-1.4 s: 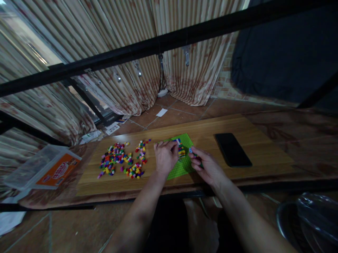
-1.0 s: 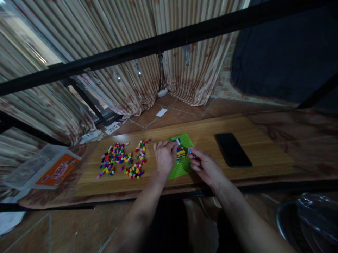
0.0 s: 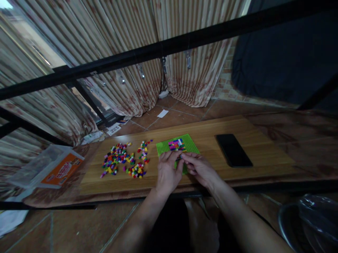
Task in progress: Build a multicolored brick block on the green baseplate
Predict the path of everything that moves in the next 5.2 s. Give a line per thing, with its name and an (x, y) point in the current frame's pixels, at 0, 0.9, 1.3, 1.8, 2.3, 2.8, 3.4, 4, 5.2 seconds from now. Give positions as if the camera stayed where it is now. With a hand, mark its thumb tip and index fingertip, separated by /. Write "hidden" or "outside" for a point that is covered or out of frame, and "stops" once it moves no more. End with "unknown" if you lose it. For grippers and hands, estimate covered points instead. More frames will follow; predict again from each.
left hand: (183, 160)/(184, 153) (178, 149)/(179, 146) (176, 146)/(176, 143) (176, 147)/(175, 142) (176, 144)/(177, 145) (177, 144)/(177, 147) (147, 162)/(149, 159) (132, 184)/(133, 177) (110, 175)/(112, 167)
right hand: (182, 154)/(185, 158) (186, 150)/(184, 151) (188, 150)/(186, 152) (187, 150)/(187, 153) (187, 151)/(187, 153) (186, 151)/(187, 154) (193, 148)/(191, 149) (195, 151)/(195, 148) (168, 167)/(169, 170)

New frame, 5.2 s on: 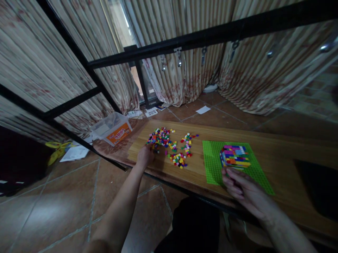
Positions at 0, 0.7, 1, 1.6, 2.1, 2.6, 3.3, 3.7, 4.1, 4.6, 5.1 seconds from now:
handful of small colored bricks: hidden hidden hidden hidden hidden hidden (261, 184) (259, 184) (253, 185) (249, 184) (248, 183)
long yellow brick: hidden (168, 150) (198, 157) (222, 147) (229, 148) stops
left hand: (152, 151)/(154, 144) (168, 155)/(166, 149) (202, 165)/(196, 154) (218, 153)/(226, 146) (224, 148)/(234, 145) (228, 147)/(232, 150) (221, 150)/(231, 149) (169, 163)/(173, 158) (166, 164)/(169, 157) (166, 155)/(166, 152) (163, 153)/(164, 152)
right hand: (226, 171)/(223, 174) (227, 171)/(223, 174) (234, 171)/(229, 174) (263, 169)/(257, 172) (264, 167)/(261, 173) (262, 167)/(259, 173) (255, 168)/(249, 173) (250, 169)/(244, 170) (243, 169)/(237, 172) (241, 170)/(235, 172) (240, 170)/(234, 172)

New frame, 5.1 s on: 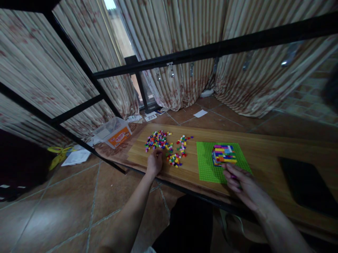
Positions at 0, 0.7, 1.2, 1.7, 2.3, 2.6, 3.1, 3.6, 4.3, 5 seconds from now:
handful of small colored bricks: (233, 178) (232, 178) (230, 177) (229, 175) (227, 173) (222, 175) (235, 173) (250, 170) stops
small pale yellow brick: hidden hidden hidden hidden hidden hidden (221, 169) (214, 156) (218, 144) hidden
small white brick: hidden hidden hidden hidden (190, 152) (213, 163) (228, 163) (246, 163) (245, 162) (242, 163)
left hand: (160, 154)/(162, 153) (164, 153)/(166, 152) (166, 150)/(167, 149) (167, 149)/(168, 149) (189, 153)/(189, 155) (214, 166)/(213, 167) (225, 169)/(220, 169) (218, 156)/(214, 155) (219, 145)/(218, 143) (221, 146)/(220, 145)
right hand: (226, 166)/(222, 168) (225, 166)/(221, 168) (223, 166)/(219, 168) (224, 165)/(219, 168) (226, 161)/(217, 166) (221, 163)/(216, 171) (228, 164)/(225, 170) (249, 164)/(247, 166) (246, 162)/(245, 164) (244, 161)/(242, 164)

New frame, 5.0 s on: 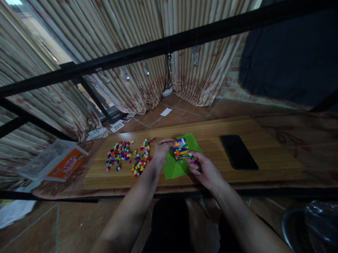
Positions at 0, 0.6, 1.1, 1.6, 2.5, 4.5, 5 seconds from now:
handful of small colored bricks: (195, 161) (192, 162) (192, 164) (187, 165) hidden hidden hidden
left hand: (176, 143)/(175, 142) (176, 142)/(175, 141) (167, 145)/(167, 145) (181, 160)/(181, 157) (171, 149)/(174, 151) (178, 142)/(173, 145) (171, 138)/(166, 144)
right hand: (190, 153)/(191, 156) (188, 155)/(189, 158) (188, 155)/(189, 156) (182, 157)/(183, 158) (185, 154)/(185, 156) (189, 151)/(188, 155) (191, 152)/(192, 155)

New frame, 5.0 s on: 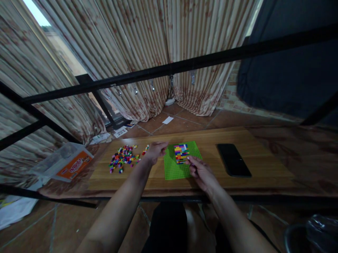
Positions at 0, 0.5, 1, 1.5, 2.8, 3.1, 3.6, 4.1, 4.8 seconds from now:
handful of small colored bricks: hidden hidden hidden hidden hidden hidden (198, 165) (199, 165) (187, 170)
left hand: (171, 144)/(167, 149) (183, 165)/(184, 162) (182, 164)/(185, 160) (184, 164)/(187, 161) (181, 149)/(181, 151) (180, 151)/(180, 150) (180, 155)/(182, 151) (176, 153)/(179, 148) (182, 165)/(187, 162)
right hand: (189, 157)/(190, 160) (184, 161)/(182, 158) (183, 162)/(184, 161) (185, 161)/(185, 163) (190, 157)/(191, 159) (191, 157)/(192, 159) (194, 155)/(192, 156) (196, 155)/(194, 156) (189, 154)/(183, 159)

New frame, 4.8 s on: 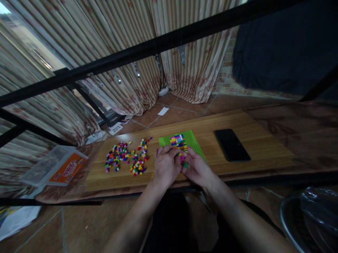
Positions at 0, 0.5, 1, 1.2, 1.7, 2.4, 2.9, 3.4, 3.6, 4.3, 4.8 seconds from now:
left hand: (178, 157)/(183, 154) (179, 157)/(182, 156) (170, 143)/(172, 142) (172, 142)/(175, 141) (171, 142)/(174, 141) (173, 142)/(174, 142) (172, 142)/(175, 140) (172, 143)/(174, 137) (173, 146)/(176, 138) (172, 148)/(176, 139) (178, 157)/(180, 155)

